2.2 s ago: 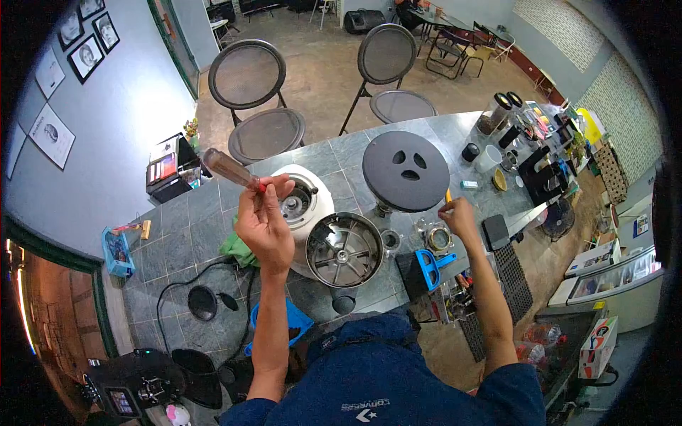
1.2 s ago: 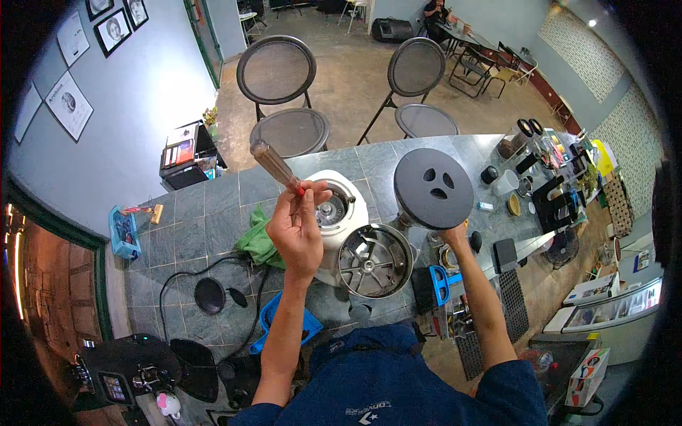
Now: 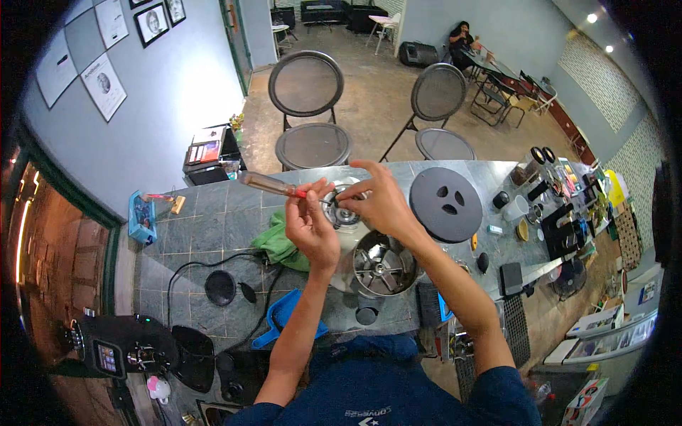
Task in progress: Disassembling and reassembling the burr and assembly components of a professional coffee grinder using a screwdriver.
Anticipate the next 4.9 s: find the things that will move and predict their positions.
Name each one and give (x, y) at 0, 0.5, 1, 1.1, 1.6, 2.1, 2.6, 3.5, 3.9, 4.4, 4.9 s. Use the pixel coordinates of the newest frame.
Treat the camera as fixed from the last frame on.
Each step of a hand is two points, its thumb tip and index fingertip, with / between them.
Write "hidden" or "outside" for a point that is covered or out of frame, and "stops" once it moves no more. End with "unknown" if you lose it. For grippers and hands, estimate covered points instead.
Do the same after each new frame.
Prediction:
screwdriver with clear and red handle: (283, 189) (292, 187) (295, 186) (294, 186) (296, 184) (304, 179) (344, 162) (337, 170) (340, 169) (341, 174) (340, 178)
left hand: (311, 194)/(311, 185) (315, 192)/(318, 184) (317, 192)/(320, 185) (317, 192)/(320, 185) (318, 192)/(320, 184) (322, 190)/(326, 184) (342, 186)/(347, 182) (343, 189)/(347, 182) (344, 190)/(341, 181) (345, 192)/(345, 183) (344, 192)/(344, 186)
right hand: (347, 205)/(345, 193) (351, 202)/(347, 194) (352, 204)/(348, 197) (353, 204)/(347, 197) (352, 203)/(346, 198) (352, 203)/(348, 200) (355, 160)/(351, 120) (339, 164)/(326, 141) (330, 160)/(338, 140) (331, 162)/(344, 145) (334, 160)/(349, 150)

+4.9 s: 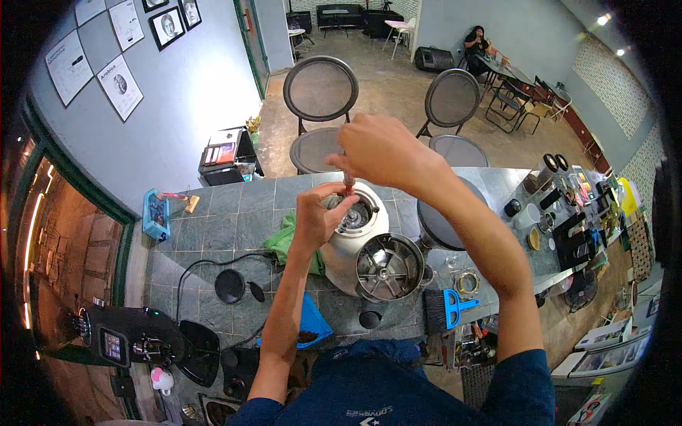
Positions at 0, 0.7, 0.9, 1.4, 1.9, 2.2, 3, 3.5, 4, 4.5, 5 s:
left hand: (353, 195)/(353, 190) (353, 196)/(351, 189) (351, 197)/(348, 190) (355, 198)/(351, 192) (351, 197)/(350, 188) (352, 198)/(349, 190) (353, 196)/(352, 189) (341, 192)/(339, 195) (344, 203)/(341, 203) stops
right hand: (342, 164)/(357, 155) (338, 171)/(339, 155) (330, 176)/(333, 157) (337, 176)/(340, 160) (340, 177)/(347, 160) (334, 178)/(348, 162) (351, 177)/(358, 166) (365, 184)/(365, 173) (349, 179)/(346, 177) (353, 178)/(353, 171) (346, 181)/(345, 173)

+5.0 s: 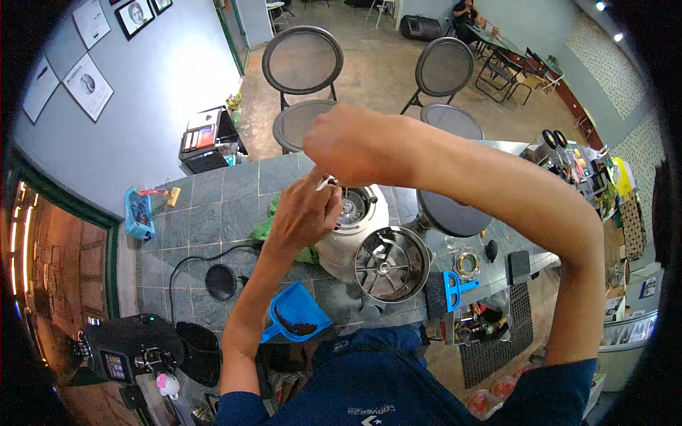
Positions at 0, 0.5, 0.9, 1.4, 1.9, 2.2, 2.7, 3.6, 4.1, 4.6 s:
screwdriver with clear and red handle: hidden hidden hidden hidden hidden hidden (293, 174) (314, 181) (302, 173) (312, 173)
left hand: (336, 193)/(330, 196) (337, 199)/(334, 193) (336, 195)/(331, 196) (336, 190)/(335, 183) (337, 187)/(339, 182) (358, 200)/(359, 186) (331, 186)/(329, 179) (338, 186)/(339, 180) (331, 182)/(333, 176) (338, 183)/(341, 176)
right hand: (334, 169)/(333, 159) (336, 176)/(329, 167) (342, 164)/(339, 156) (345, 183)/(340, 165) (353, 200)/(369, 193) (371, 186)/(383, 167) (529, 220)/(522, 232) (454, 234)/(456, 218) (453, 233)/(453, 224) (452, 236)/(452, 225)

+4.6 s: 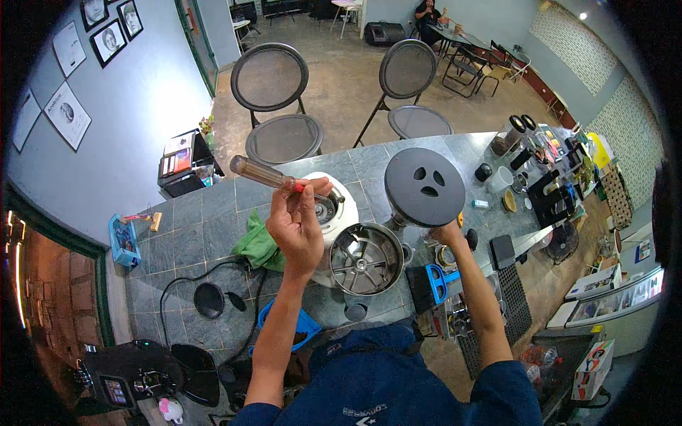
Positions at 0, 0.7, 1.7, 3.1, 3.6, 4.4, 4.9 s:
screwdriver with clear and red handle: (281, 181) (280, 181) (284, 179) (249, 179) (249, 182) (249, 184) (255, 183)
small metal screw: hidden hidden hidden (396, 208) (341, 195) (443, 235) hidden
left hand: (306, 187)/(308, 181) (306, 189)/(307, 181) (312, 186)/(314, 184) (276, 184)/(280, 177) (274, 184)/(277, 179) (275, 187)/(277, 180) (282, 187)/(283, 180)
right hand: (431, 232)/(429, 221) (431, 227)/(426, 215) (427, 235)/(424, 222) (405, 209)/(390, 201) (365, 176)/(340, 175) (449, 242)/(433, 222) (447, 228)/(445, 217)

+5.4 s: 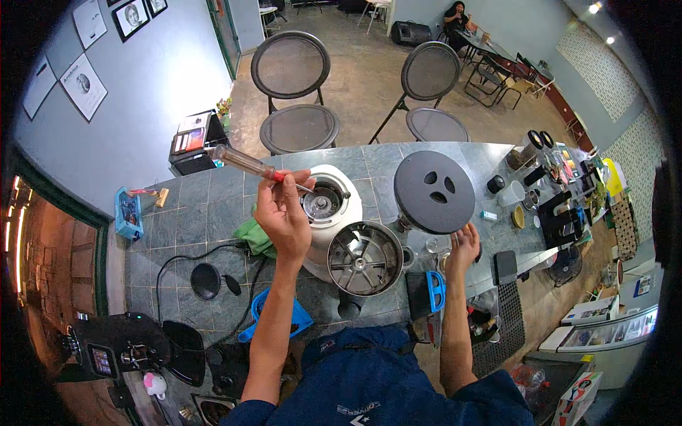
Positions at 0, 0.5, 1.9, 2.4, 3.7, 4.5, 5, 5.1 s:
screwdriver with clear and red handle: (262, 169) (265, 169) (260, 178) (260, 176) (367, 163) (356, 186) (355, 196) (355, 197)
left hand: (286, 177)/(288, 169) (288, 177)/(290, 170) (281, 179)/(281, 171) (281, 177)/(282, 170) (300, 208)/(318, 196) (308, 203)/(318, 193) stops
right hand: (464, 233)/(469, 222) (479, 244)/(479, 235) (328, 190)/(326, 183) (322, 190)/(325, 186) (364, 160)/(371, 142) (351, 188)/(356, 172) (347, 203)/(354, 185) (346, 203)/(356, 186)

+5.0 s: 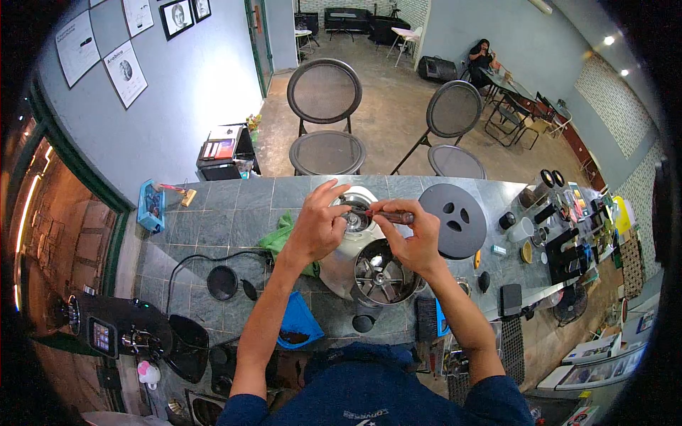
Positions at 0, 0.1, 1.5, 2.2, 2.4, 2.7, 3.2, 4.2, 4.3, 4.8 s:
screwdriver with clear and red handle: (384, 215) (383, 216) (381, 219) (380, 223) (381, 223) (382, 221) (393, 207) (408, 207) stops
right hand: (376, 220)/(384, 205) (376, 220)/(385, 206) (375, 223)/(383, 210) (371, 229)/(376, 215) (372, 227)/(379, 216) (376, 224)/(382, 213) (390, 207)/(397, 198) (412, 203)/(418, 195) stops

